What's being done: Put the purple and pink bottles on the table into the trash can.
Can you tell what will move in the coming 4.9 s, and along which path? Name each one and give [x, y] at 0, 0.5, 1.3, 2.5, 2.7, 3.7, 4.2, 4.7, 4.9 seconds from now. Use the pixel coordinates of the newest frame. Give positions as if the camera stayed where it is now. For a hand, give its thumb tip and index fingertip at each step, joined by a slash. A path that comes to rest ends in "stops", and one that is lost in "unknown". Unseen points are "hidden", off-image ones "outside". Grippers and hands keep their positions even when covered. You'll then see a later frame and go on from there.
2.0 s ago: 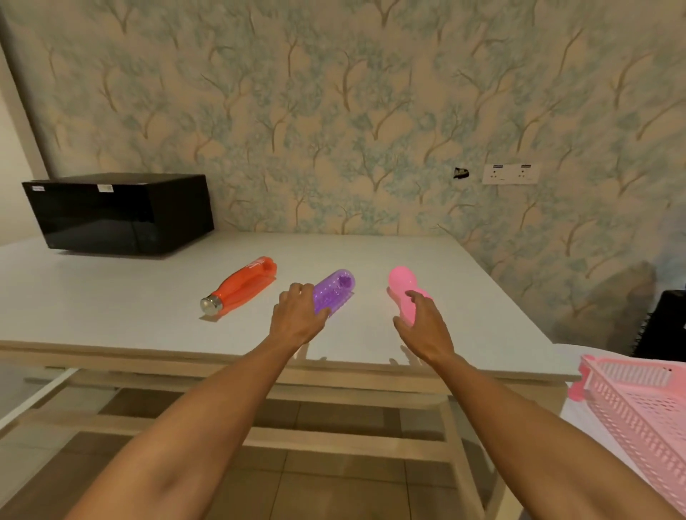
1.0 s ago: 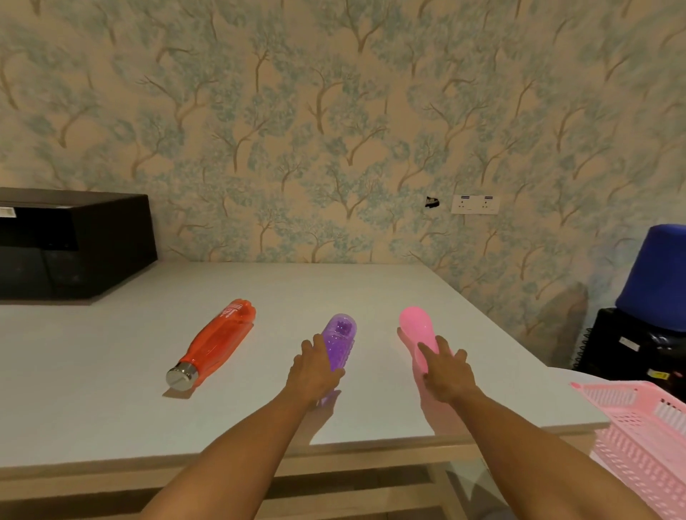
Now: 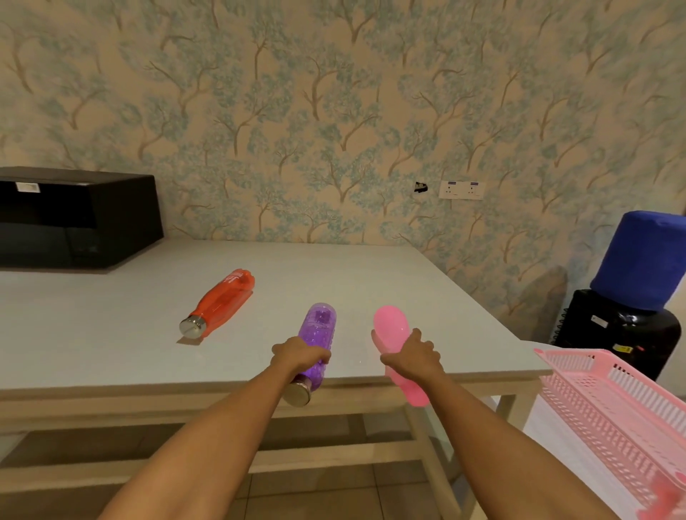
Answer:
purple textured bottle: [312, 350] [324, 421] outside outside outside outside stops
pink bottle: [399, 352] [397, 420] outside outside outside outside outside stops
left hand: [329, 359]/[305, 349] [357, 456]/[333, 441] outside outside outside outside outside outside outside/[329, 498]
right hand: [383, 361]/[413, 336] [406, 453]/[407, 437] outside unknown

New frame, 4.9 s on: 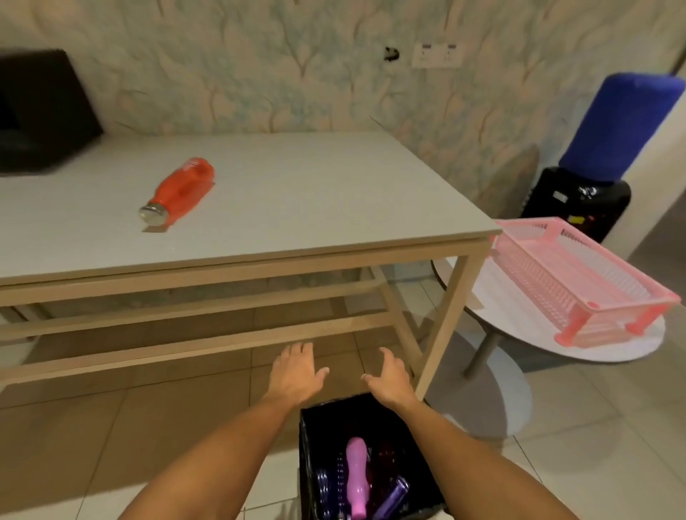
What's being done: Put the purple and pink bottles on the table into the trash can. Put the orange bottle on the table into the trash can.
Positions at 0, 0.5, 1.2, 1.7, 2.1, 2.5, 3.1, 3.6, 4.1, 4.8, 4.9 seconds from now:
orange bottle with steel cap: [180, 191] [180, 191] [180, 191] [182, 189] [181, 192] [197, 201] [248, 225] [319, 313] [377, 438] [387, 481] [387, 478]
left hand: [325, 363]/[307, 341] [223, 295]/[195, 269] [148, 229]/[117, 210] [157, 225]/[133, 214] [157, 227]/[134, 214] [157, 229]/[143, 215] [201, 248]/[188, 234] [293, 322]/[270, 291] [337, 424]/[319, 375] [355, 446]/[350, 411] [356, 453]/[351, 418]
right hand: [362, 374]/[381, 347] [297, 293]/[310, 258] [179, 207]/[199, 185] [149, 184]/[197, 176] [148, 197]/[187, 183] [168, 202]/[196, 194] [220, 231]/[250, 209] [303, 354]/[322, 300] [363, 462]/[381, 426] [369, 456]/[392, 457] [369, 449]/[396, 453]

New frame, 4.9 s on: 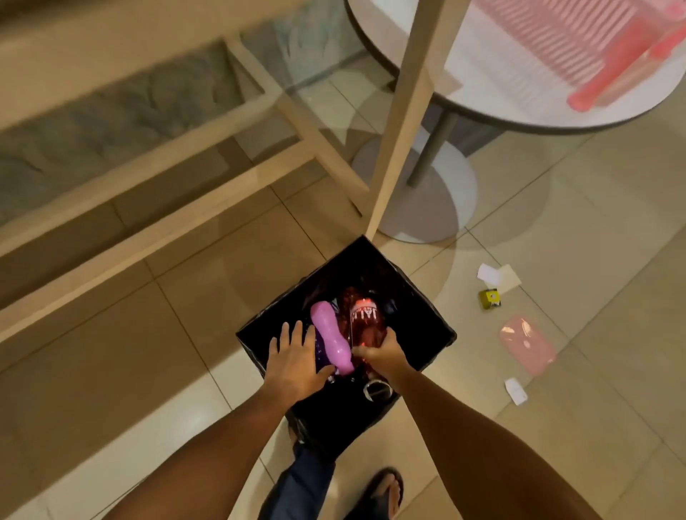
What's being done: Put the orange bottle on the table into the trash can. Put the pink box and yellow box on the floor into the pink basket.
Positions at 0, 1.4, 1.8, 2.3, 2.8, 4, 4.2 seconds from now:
orange bottle with steel cap: [369, 342] [362, 325] stops
left hand: [332, 364]/[308, 321] [384, 472]/[347, 381] outside/[438, 486] outside outside outside outside
right hand: [347, 352]/[377, 330] [421, 457]/[449, 424] outside outside outside outside outside

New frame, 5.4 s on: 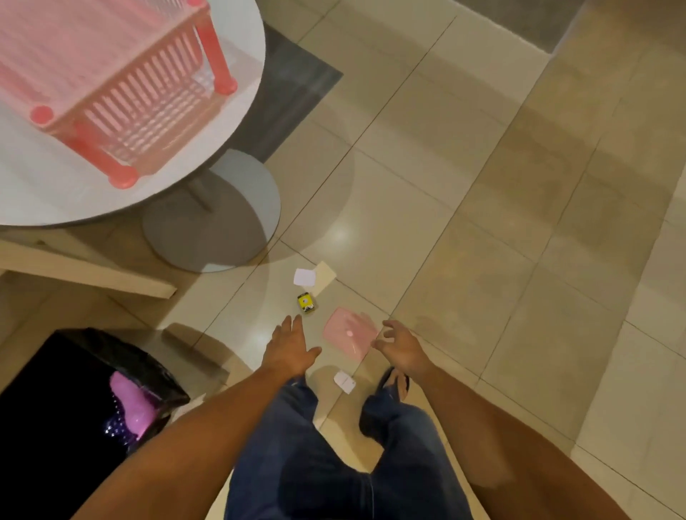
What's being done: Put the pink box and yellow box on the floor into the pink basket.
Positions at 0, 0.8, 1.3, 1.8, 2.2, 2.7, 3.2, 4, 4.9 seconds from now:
translucent pink box: [349, 332] [349, 332] [349, 334] [350, 326] [357, 286] [377, 285] [398, 244] [284, 57] outside
small yellow box: [307, 303] [307, 303] [306, 303] [318, 300] [324, 274] [332, 269] [314, 232] [128, 48] [43, 43]
left hand: [319, 344]/[295, 312] [319, 311]/[303, 287] [312, 315]/[308, 301] [319, 307]/[313, 291] [323, 286]/[320, 267] [324, 283]/[332, 254] [333, 255]/[312, 205] [170, 64]/[73, 3] [54, 64]/[3, 26]
right hand: [372, 342]/[382, 323] [355, 323]/[360, 308] [345, 331]/[361, 313] [353, 316]/[360, 314] [372, 281]/[372, 282] [400, 283]/[398, 281] [428, 245]/[426, 241] [323, 59]/[321, 24] outside

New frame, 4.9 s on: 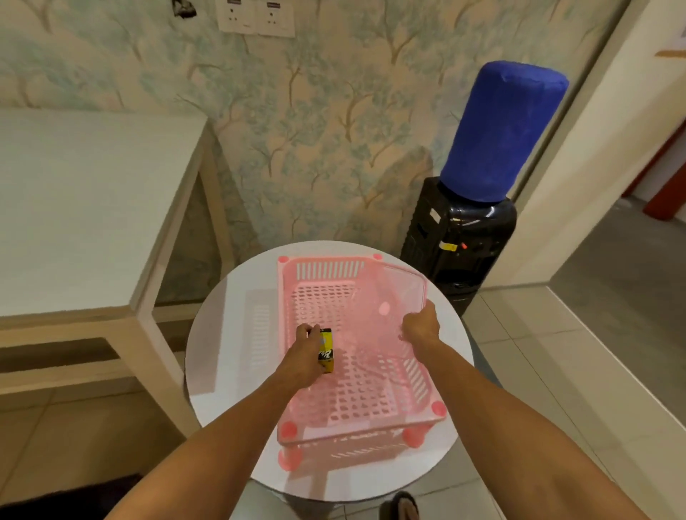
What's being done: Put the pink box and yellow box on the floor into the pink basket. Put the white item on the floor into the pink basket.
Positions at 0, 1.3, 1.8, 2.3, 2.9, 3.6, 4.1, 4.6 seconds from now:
translucent pink box: [385, 309] [335, 307] stops
small yellow box: [325, 350] [305, 339] [309, 336] [304, 341] stops
left hand: [319, 369]/[315, 331] [317, 351]/[292, 320] [325, 343]/[294, 316] [328, 350]/[305, 316] [331, 418]/[297, 375] outside outside outside
right hand: [407, 316]/[417, 300] [334, 321]/[320, 300] [333, 318]/[324, 298] [338, 337]/[338, 310] [368, 389]/[372, 351] outside outside outside

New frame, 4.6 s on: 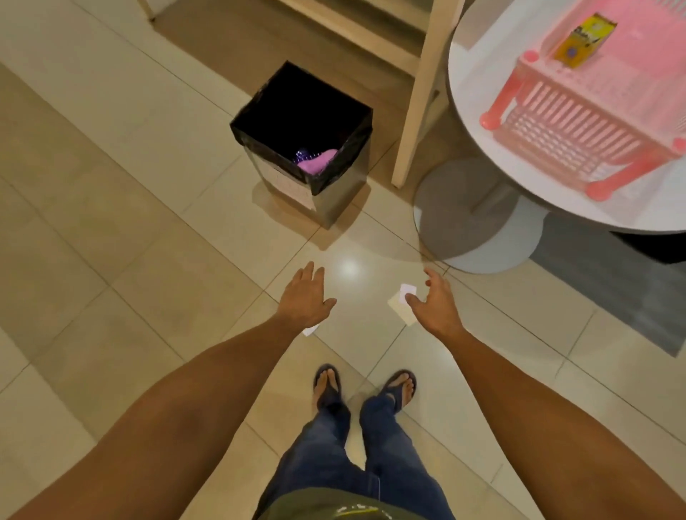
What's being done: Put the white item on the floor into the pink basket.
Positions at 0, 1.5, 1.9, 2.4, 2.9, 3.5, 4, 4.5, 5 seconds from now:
white tag with print: [310, 330] [317, 322] [315, 320] [313, 304] [318, 283] [305, 286] [313, 259] [422, 182] [584, 67]
white square card: [407, 293] [407, 293] [409, 294] [411, 285] [412, 268] [413, 267] [408, 262] [510, 194] [681, 77]
left hand: [333, 298]/[318, 267] [322, 329]/[318, 314] [317, 326]/[317, 314] [313, 300]/[316, 300] [308, 273]/[314, 273] [296, 282]/[297, 280] [307, 260]/[314, 249] [405, 179]/[416, 172] [561, 67]/[572, 64]
right hand: [408, 298]/[425, 272] [400, 305]/[419, 298] [401, 305]/[420, 300] [412, 293]/[415, 295] [411, 277]/[414, 275] [411, 283]/[417, 276] [406, 280]/[423, 265] [507, 216]/[520, 205] [685, 100]/outside

